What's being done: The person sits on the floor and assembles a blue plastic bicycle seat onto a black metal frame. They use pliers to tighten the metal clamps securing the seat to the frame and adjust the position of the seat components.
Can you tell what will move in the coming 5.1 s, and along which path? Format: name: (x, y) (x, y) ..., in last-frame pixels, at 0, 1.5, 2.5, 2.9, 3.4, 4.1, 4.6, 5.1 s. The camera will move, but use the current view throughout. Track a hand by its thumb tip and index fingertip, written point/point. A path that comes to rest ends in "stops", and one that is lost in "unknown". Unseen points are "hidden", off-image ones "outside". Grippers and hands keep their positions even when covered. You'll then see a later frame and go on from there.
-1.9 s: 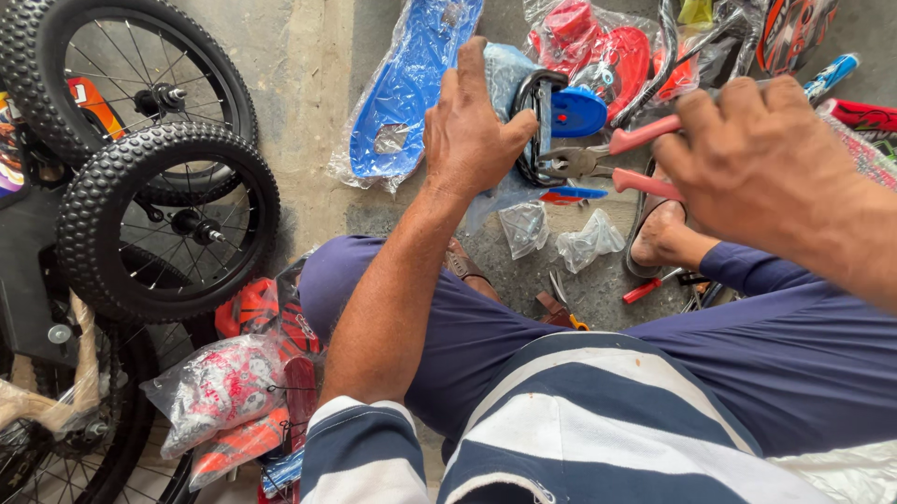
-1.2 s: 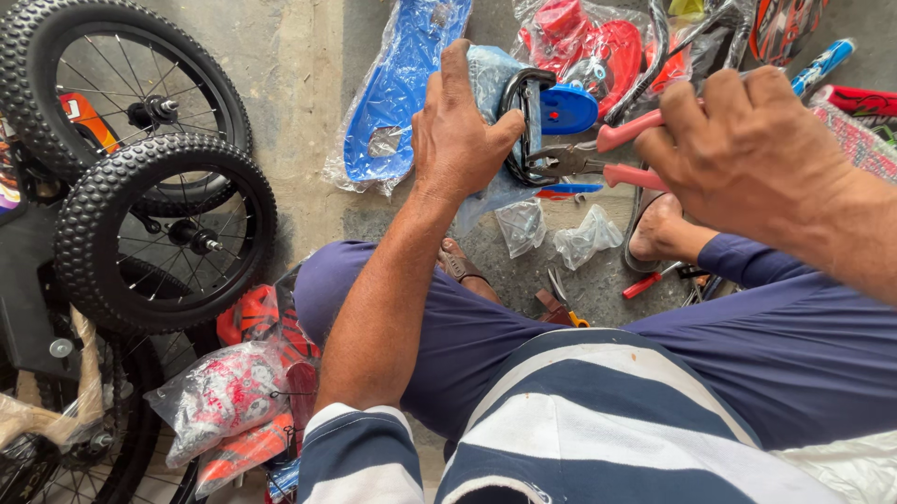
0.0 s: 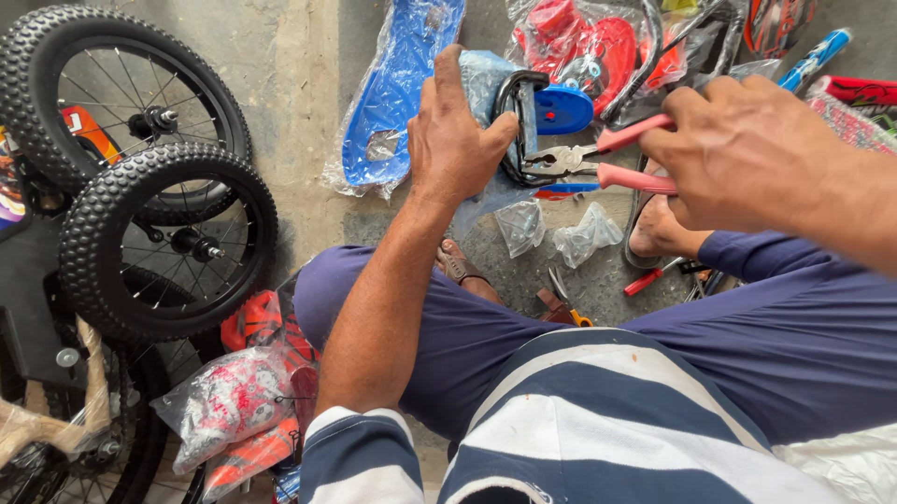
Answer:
pliers with pink handles: (597, 158) (602, 120) (614, 118) (600, 101) (622, 94) (617, 98) (607, 112) (602, 104)
black-framed bicycle seat with blue side panels: (512, 126) (509, 137) (519, 145) (515, 143) (514, 143) (513, 138) (515, 147) (516, 147)
left hand: (507, 119)/(453, 46) (512, 134)/(457, 56) (519, 135)/(471, 57) (516, 138)/(469, 58) (512, 136)/(464, 59) (514, 134)/(462, 56) (516, 142)/(468, 61) (517, 140)/(469, 60)
right hand: (661, 205)/(688, 159) (625, 180)/(638, 152) (641, 170)/(647, 132) (672, 124)/(665, 67) (691, 133)/(679, 78) (689, 146)/(668, 87) (683, 163)/(683, 111) (665, 134)/(648, 65)

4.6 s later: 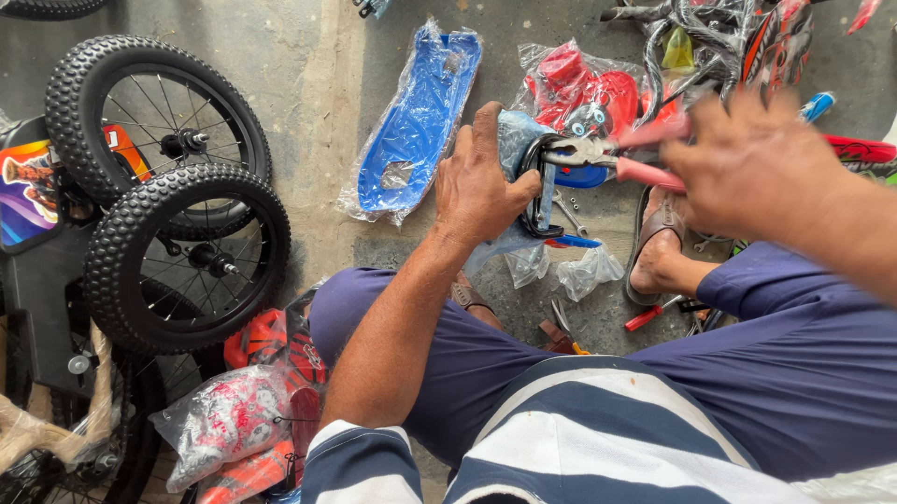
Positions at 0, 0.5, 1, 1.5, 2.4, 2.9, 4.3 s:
pliers with pink handles: (617, 155) (613, 148) (616, 146) (619, 151) (617, 152) (624, 168) (633, 178)
right hand: (686, 206)/(687, 158) (671, 178)/(656, 117) (671, 177)/(664, 120) (680, 189)/(675, 128) (673, 165)/(666, 120) (676, 225)/(677, 200) (693, 217)/(680, 171)

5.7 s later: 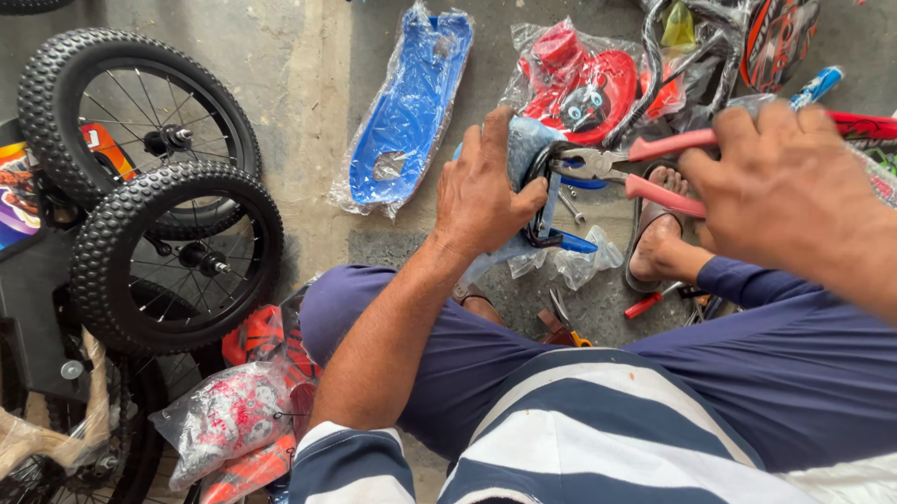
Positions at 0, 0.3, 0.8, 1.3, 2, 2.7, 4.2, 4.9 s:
pliers with pink handles: (626, 167) (628, 167) (631, 171) (632, 161) (638, 154) (650, 164) (647, 175) (642, 178)
right hand: (682, 220)/(722, 168) (696, 182)/(716, 152) (693, 235)/(705, 198) (685, 203)/(699, 105) (695, 192)/(707, 101) (695, 194)/(688, 111) (706, 166)/(696, 116) (701, 162)/(701, 128)

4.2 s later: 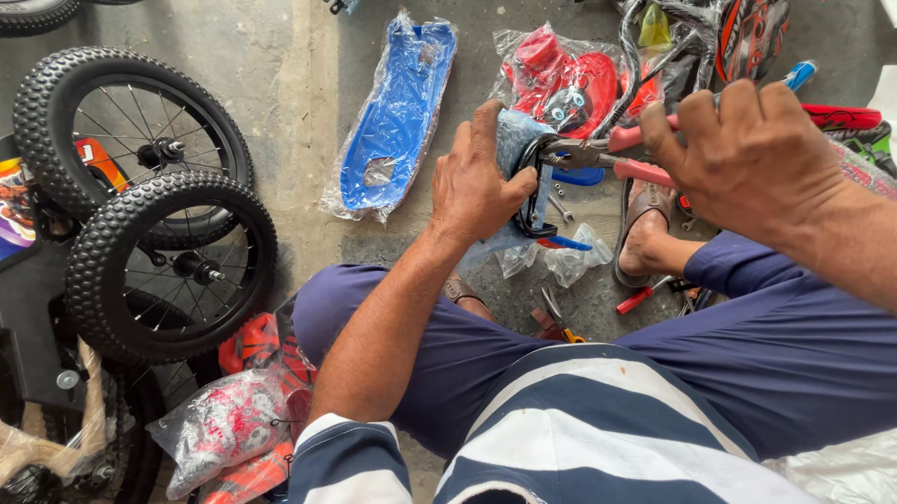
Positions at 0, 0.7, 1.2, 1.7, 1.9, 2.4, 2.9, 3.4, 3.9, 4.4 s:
pliers with pink handles: (612, 154) (612, 151) (612, 221) (611, 229) (620, 233) (550, 289) (565, 304) stops
black-framed bicycle seat with blue side panels: (526, 182) (526, 178) (534, 178) (535, 173) (534, 173) (506, 200) (428, 266) (414, 295) (424, 291) (429, 301)
left hand: (527, 174)/(493, 100) (526, 171)/(490, 97) (534, 174)/(497, 97) (536, 170)/(498, 96) (529, 168)/(491, 94) (494, 190)/(443, 116) (275, 407)/(240, 348) (328, 376)/(242, 358) (322, 318)/(302, 307) (319, 324)/(301, 319)
right hand: (684, 156)/(671, 108) (679, 152)/(677, 120) (683, 254)/(671, 214) (670, 279)/(634, 247) (662, 283)/(630, 236) (576, 296)/(546, 290) (560, 155)/(556, 146) (516, 137)/(507, 101) (494, 186)/(463, 154) (506, 200)/(464, 190)

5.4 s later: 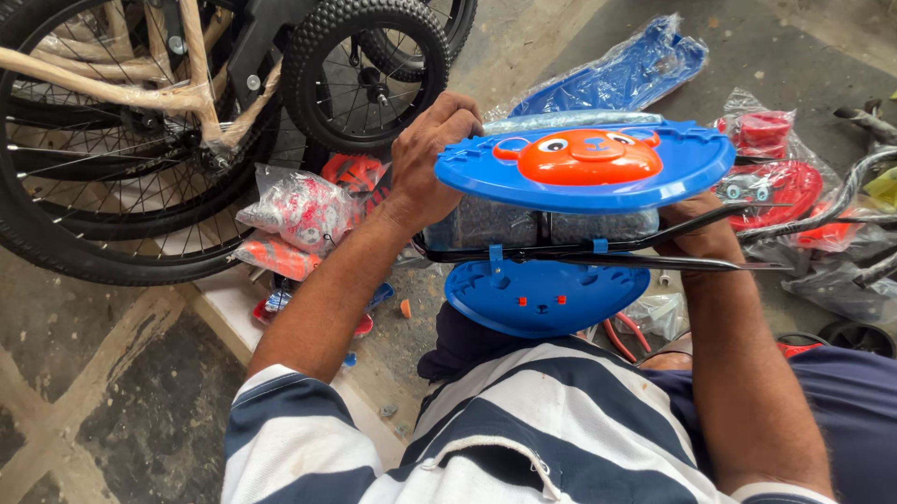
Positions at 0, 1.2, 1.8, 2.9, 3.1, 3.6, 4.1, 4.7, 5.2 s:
black-framed bicycle seat with blue side panels: (545, 224) (567, 223) (558, 214) (561, 228) (558, 242) (558, 205) (555, 207) (549, 203) (548, 215)
left hand: (483, 149)/(472, 142) (515, 159)/(522, 129) (513, 156)/(513, 134) (512, 171)/(507, 111) (516, 198)/(526, 161) (468, 95)/(400, 46) (549, 238)/(551, 201) (546, 228)/(547, 196) (529, 204)/(523, 156)
right hand: (654, 185)/(632, 152) (641, 199)/(629, 170) (596, 219)/(616, 164) (562, 239)/(579, 180) (568, 234)/(583, 178) (563, 240)/(647, 198) (565, 250)/(648, 185) (559, 244)/(644, 178) (571, 242)/(643, 177)

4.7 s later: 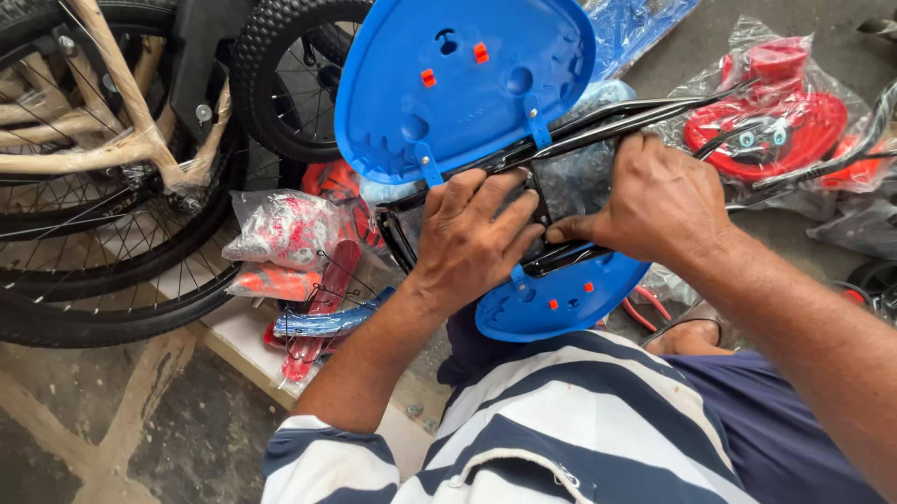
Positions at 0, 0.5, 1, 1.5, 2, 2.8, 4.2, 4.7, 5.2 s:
black-framed bicycle seat with blue side panels: (537, 200) (536, 217) (535, 233) (542, 235) (522, 227) (516, 229) stops
left hand: (535, 231)/(532, 197) (514, 208)/(498, 161) (520, 208)/(514, 198) (520, 215)/(525, 197) (507, 215)/(501, 189) (491, 205)/(496, 171) stops

